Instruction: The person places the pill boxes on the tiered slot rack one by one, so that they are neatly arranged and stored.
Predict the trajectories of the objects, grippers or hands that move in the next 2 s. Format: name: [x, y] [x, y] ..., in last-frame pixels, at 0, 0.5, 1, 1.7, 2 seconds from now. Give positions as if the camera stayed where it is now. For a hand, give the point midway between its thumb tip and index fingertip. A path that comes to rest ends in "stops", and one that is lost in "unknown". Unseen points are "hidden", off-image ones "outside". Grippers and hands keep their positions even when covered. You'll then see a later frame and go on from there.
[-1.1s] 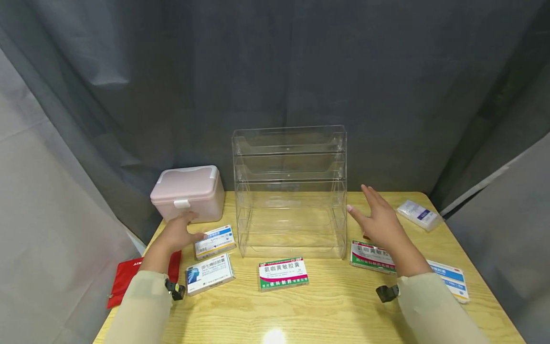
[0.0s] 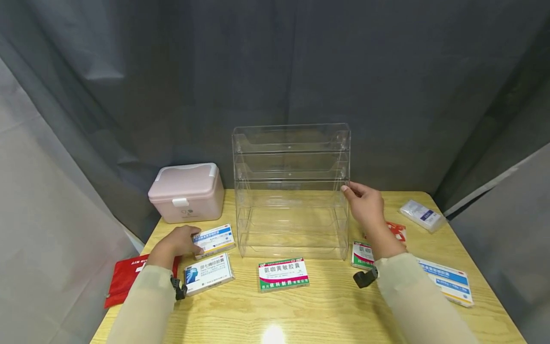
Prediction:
white medicine box with blue and yellow stripes: hidden [214, 239] [212, 238] [208, 235] [201, 223]

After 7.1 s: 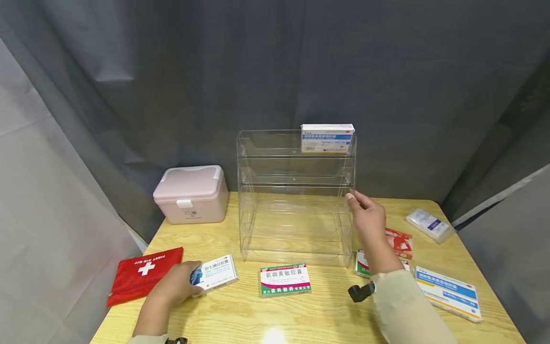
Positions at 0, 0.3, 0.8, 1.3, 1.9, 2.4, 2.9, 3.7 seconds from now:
white medicine box with blue head picture: [214, 273] [213, 269] [206, 268] [206, 265] [196, 198] [235, 132] [263, 113] [266, 137]
left hand: [215, 275] [213, 274] [203, 270] [200, 263] [188, 206] [218, 140] [245, 120] [255, 130]

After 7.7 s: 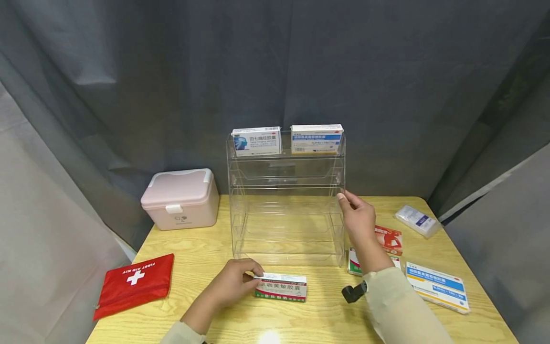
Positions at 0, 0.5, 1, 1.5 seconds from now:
white, pink and green medicine box: [280, 287] [285, 257] [277, 197] [275, 156]
left hand: [272, 278] [269, 255] [257, 203] [261, 157]

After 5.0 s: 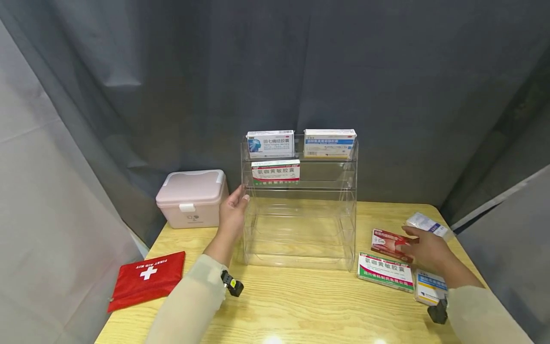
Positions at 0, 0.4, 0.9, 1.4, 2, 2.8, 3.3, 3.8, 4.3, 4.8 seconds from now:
red medicine box: [393, 245] [392, 244] [391, 241] [390, 228] [394, 180] [335, 156] [327, 161] [325, 169] stops
right hand: [404, 234] [406, 241] [406, 239] [415, 224] [420, 184] [363, 154] [353, 157] [349, 163] [347, 169] [350, 168]

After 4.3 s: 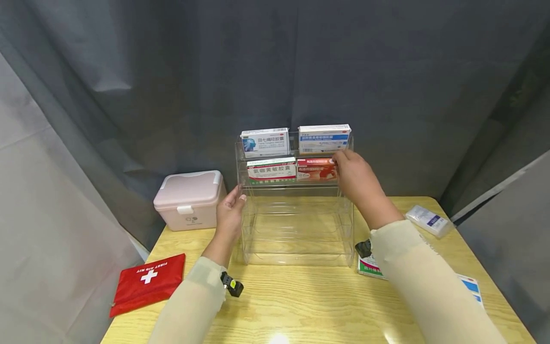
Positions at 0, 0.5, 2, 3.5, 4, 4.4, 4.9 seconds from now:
white, pink and green medicine box: [371, 268] [371, 268] [383, 258] [404, 205] [341, 184] [292, 191] [270, 195]
right hand: [343, 165] [345, 164] [398, 257] [433, 213] [375, 188] [322, 188] [299, 190]

